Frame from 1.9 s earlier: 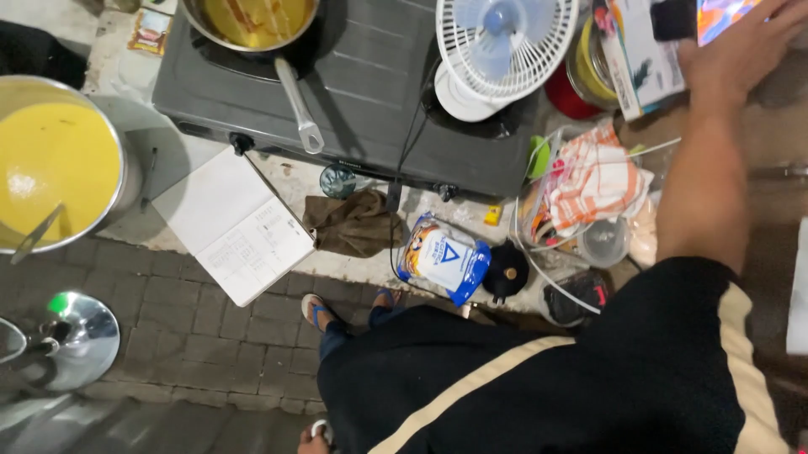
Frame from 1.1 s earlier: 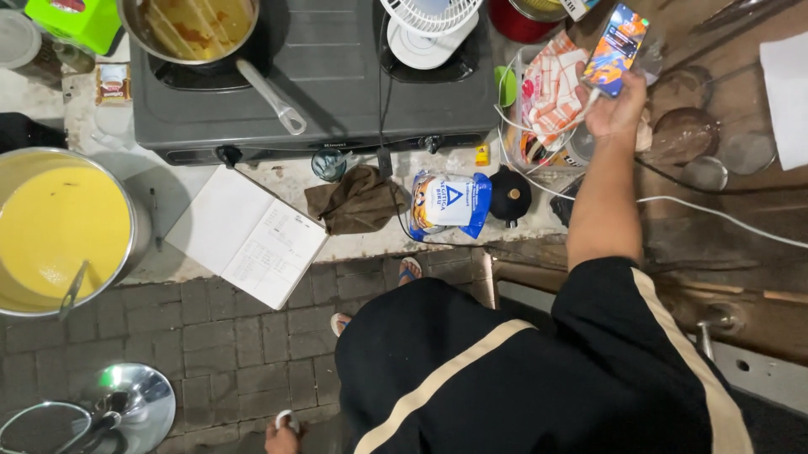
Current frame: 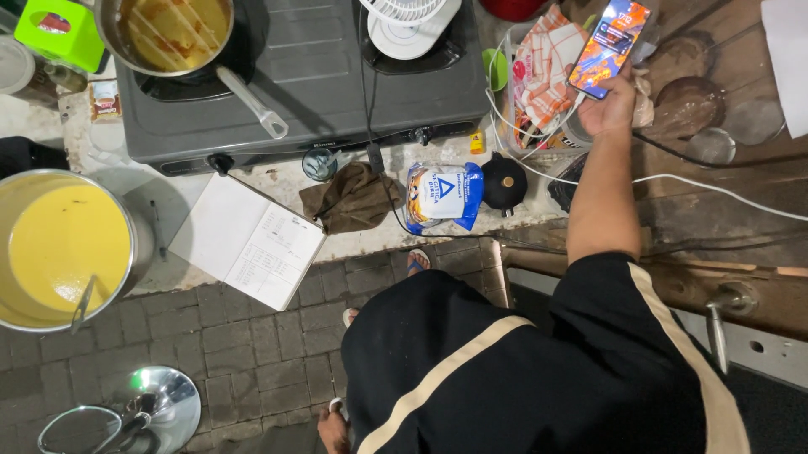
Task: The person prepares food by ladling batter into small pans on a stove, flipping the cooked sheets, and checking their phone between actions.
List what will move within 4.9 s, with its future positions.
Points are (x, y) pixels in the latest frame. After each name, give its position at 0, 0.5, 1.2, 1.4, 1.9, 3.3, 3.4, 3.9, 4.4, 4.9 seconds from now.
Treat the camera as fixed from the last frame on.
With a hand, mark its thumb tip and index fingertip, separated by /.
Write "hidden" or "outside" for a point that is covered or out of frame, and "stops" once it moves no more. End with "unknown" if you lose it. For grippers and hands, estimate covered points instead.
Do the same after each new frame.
smartphone: (609, 48) (607, 48) (606, 60) (607, 60) (613, 69) (610, 88) stops
white earbud case: (335, 406) (338, 409) (339, 408) (339, 406) (342, 401) (333, 392) (325, 387) (329, 324) (321, 353) (326, 355)
white charging cable: (562, 180) (562, 181) (564, 182) (564, 183) (571, 183) (579, 184) (590, 189) stops
left hand: (335, 403)/(340, 406) (338, 406)/(343, 417) (338, 405)/(345, 405) (339, 403)/(343, 407) (341, 398)/(346, 403) (335, 387)/(334, 388) (323, 379)/(317, 378) (334, 331)/(320, 314) (322, 361)/(312, 343) (328, 361)/(318, 347)
right hand: (598, 82)/(614, 49) (599, 80)/(613, 49) (629, 50)/(595, 54) (630, 51)/(594, 62) (633, 56)/(609, 60) (632, 100)/(649, 94) (621, 104)/(624, 97) (343, 335)/(328, 311) (326, 363)/(322, 344) (347, 378)/(331, 339)

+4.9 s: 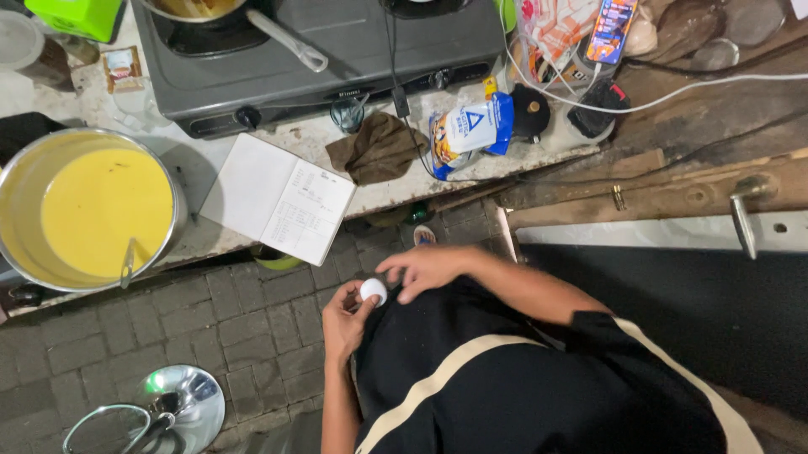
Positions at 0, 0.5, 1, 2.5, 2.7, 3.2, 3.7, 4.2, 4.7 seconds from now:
white earbud case: (372, 293) (401, 279) (405, 248) (389, 237) stops
white earbud: hidden hidden hidden hidden hidden hidden (360, 246) (368, 250) (379, 247)
left hand: (376, 297)/(363, 286) (408, 283)/(396, 273) (412, 254)/(395, 243) (394, 251)/(388, 242) (394, 251)/(389, 245) (389, 255)/(384, 247) (364, 249)/(364, 242) (379, 243)/(374, 243) (400, 242)/(384, 238)
right hand: (402, 301)/(379, 273) (501, 172)/(494, 155) (405, 255)/(392, 251) (398, 253)/(387, 231) (399, 255)/(389, 236) (402, 257)/(392, 237) (399, 256)/(395, 227) (397, 248)/(391, 233) (400, 239)/(402, 231)

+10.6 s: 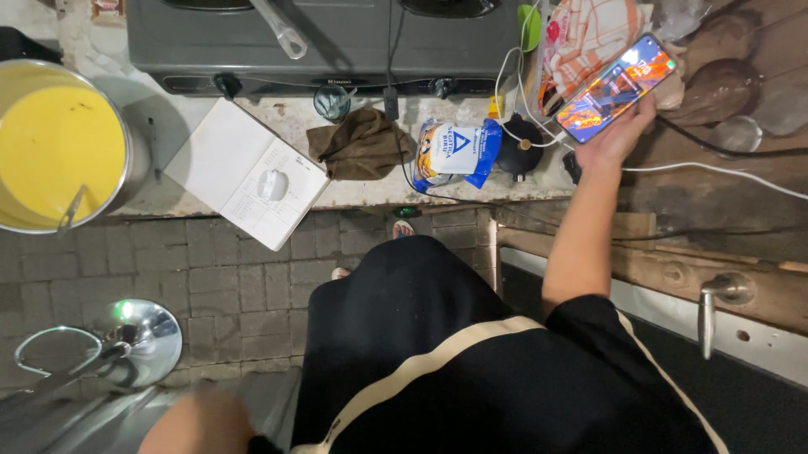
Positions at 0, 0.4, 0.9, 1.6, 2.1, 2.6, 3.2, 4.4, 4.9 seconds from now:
smartphone: (616, 88) (631, 87) (634, 91) (714, 93) (563, 128) (253, 209) (47, 81) outside outside
white charging cable: (631, 170) (584, 150) (583, 148) (615, 168) (632, 200) hidden hidden hidden hidden
left hand: (310, 138)/(320, 106) (548, 139)/(547, 119) (590, 112)/(586, 109) (609, 134)/(615, 120) (297, 307)/(295, 306) (318, 425)/(327, 423) (131, 374)/(145, 378) unknown
right hand: (651, 90)/(636, 72) (660, 93)/(646, 69) (658, 98)/(647, 82) (703, 126)/(736, 84) (566, 149)/(549, 110) (257, 219)/(238, 193) (37, 98)/(56, 63) outside outside

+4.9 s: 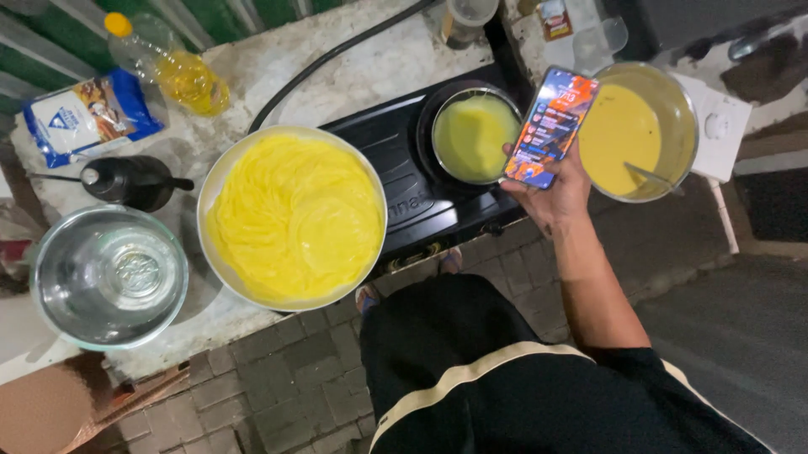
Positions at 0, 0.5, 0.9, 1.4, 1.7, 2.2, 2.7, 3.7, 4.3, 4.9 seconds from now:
smartphone: (552, 127) (524, 94) (501, 108) (506, 142) (515, 174) (519, 209) (538, 215) (551, 218) (555, 224) (558, 218)
right hand: (546, 165)/(561, 119) (525, 126)/(531, 86) (503, 148)/(510, 101) (487, 200)/(517, 138) (490, 230)/(535, 169) (517, 232)/(527, 203) (537, 232)/(545, 214) (561, 233)/(560, 220) (551, 234)/(556, 227) (554, 243)/(564, 218)

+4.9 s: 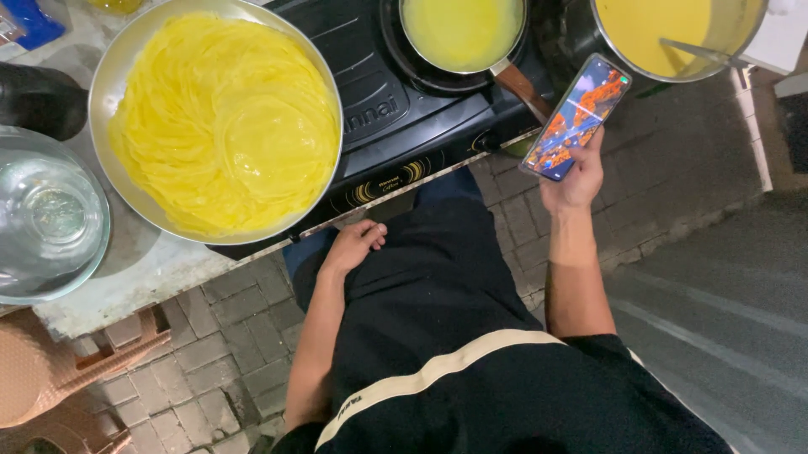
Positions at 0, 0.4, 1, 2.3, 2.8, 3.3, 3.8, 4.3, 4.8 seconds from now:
smartphone: (577, 117) (575, 118) (576, 112) (577, 107) (586, 107) (589, 105) (597, 104) (596, 108) (595, 117)
right hand: (571, 153)/(584, 118) (566, 158)/(584, 119) (578, 150)/(586, 116) (547, 157)/(598, 108) (569, 146)/(607, 115) (555, 154)/(612, 109) (571, 157)/(619, 107) (573, 156)/(613, 111) (594, 140)/(615, 116)

